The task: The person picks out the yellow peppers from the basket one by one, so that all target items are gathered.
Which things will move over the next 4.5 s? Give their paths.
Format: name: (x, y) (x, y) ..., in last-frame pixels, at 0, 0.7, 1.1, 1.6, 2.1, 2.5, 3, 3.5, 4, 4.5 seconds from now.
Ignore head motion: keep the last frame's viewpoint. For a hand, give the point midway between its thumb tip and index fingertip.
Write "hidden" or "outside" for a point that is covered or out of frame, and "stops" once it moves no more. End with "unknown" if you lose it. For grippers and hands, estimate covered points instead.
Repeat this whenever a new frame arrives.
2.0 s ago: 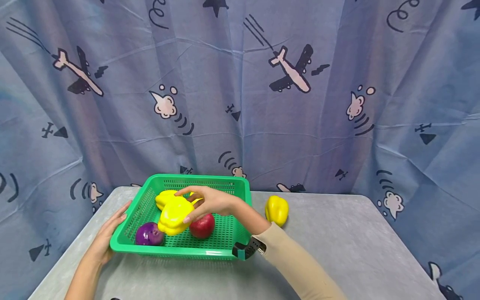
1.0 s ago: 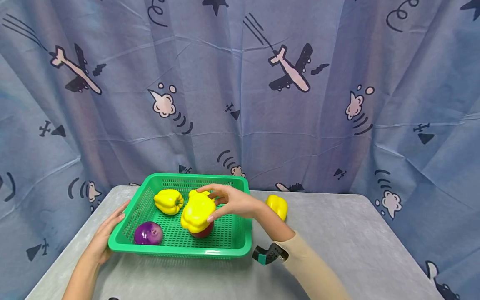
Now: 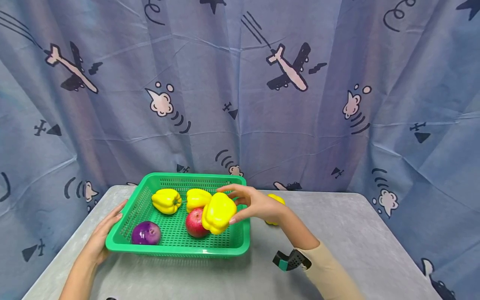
yellow bell pepper: (219, 213) (236, 215) (245, 216) (255, 215) (266, 216) (274, 218) (280, 218) (285, 218) (289, 218) (296, 216)
right hand: (230, 205) (248, 206) (257, 207) (267, 208) (278, 209) (286, 210) (292, 210) (297, 211) (301, 211) (307, 210)

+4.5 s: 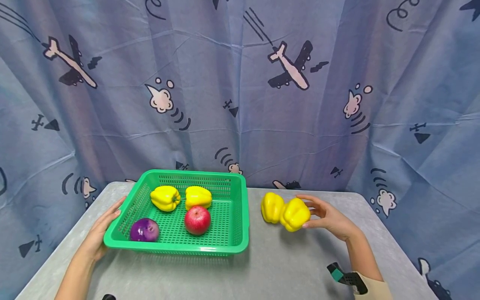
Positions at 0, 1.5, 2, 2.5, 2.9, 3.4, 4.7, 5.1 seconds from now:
yellow bell pepper: (295, 215) (302, 217) (302, 219) (302, 218) (302, 218) (301, 217) (304, 212) (304, 213)

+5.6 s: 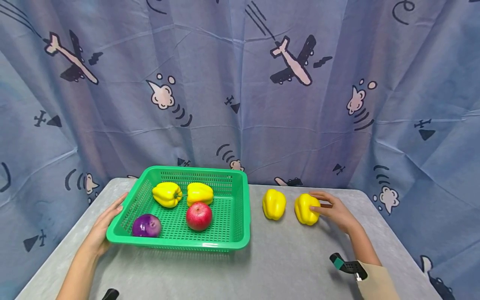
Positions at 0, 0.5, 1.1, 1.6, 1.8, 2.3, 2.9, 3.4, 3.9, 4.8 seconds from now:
right hand: (318, 199) (323, 203) (327, 211) (326, 213) (323, 213) (312, 209) (299, 202) (288, 196) (275, 191) (254, 184)

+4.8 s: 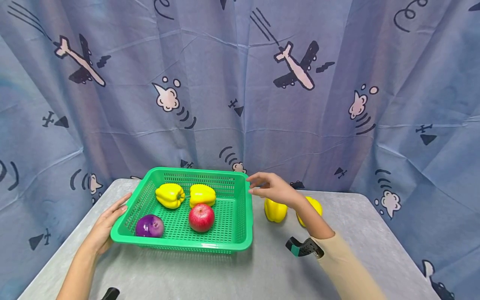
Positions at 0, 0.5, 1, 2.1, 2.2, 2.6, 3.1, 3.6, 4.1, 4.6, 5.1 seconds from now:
right hand: (256, 186) (245, 185) (234, 184) (220, 185) (219, 185) (214, 185) (209, 185) (208, 187) stops

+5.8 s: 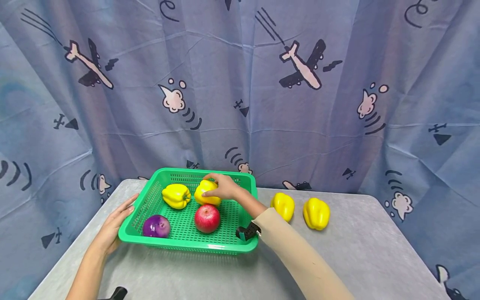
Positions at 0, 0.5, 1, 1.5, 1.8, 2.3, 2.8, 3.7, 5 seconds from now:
yellow bell pepper: (208, 193) (208, 192) (209, 190) (209, 189) (209, 190) (211, 192) (217, 193) (233, 196) (256, 204)
right hand: (211, 187) (212, 184) (213, 183) (214, 181) (215, 181) (219, 182) (225, 182) (243, 184) (268, 193)

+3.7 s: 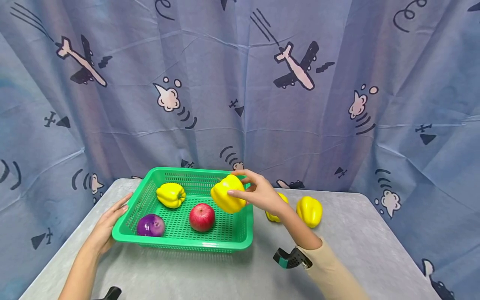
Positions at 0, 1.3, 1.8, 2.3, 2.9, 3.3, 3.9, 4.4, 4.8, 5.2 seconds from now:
yellow bell pepper: (229, 194) (251, 202) (259, 206) (266, 210) (271, 217) (275, 221) (279, 226) (280, 230) stops
right hand: (238, 183) (262, 191) (271, 195) (278, 198) (284, 205) (287, 209) (292, 214) (292, 218) stops

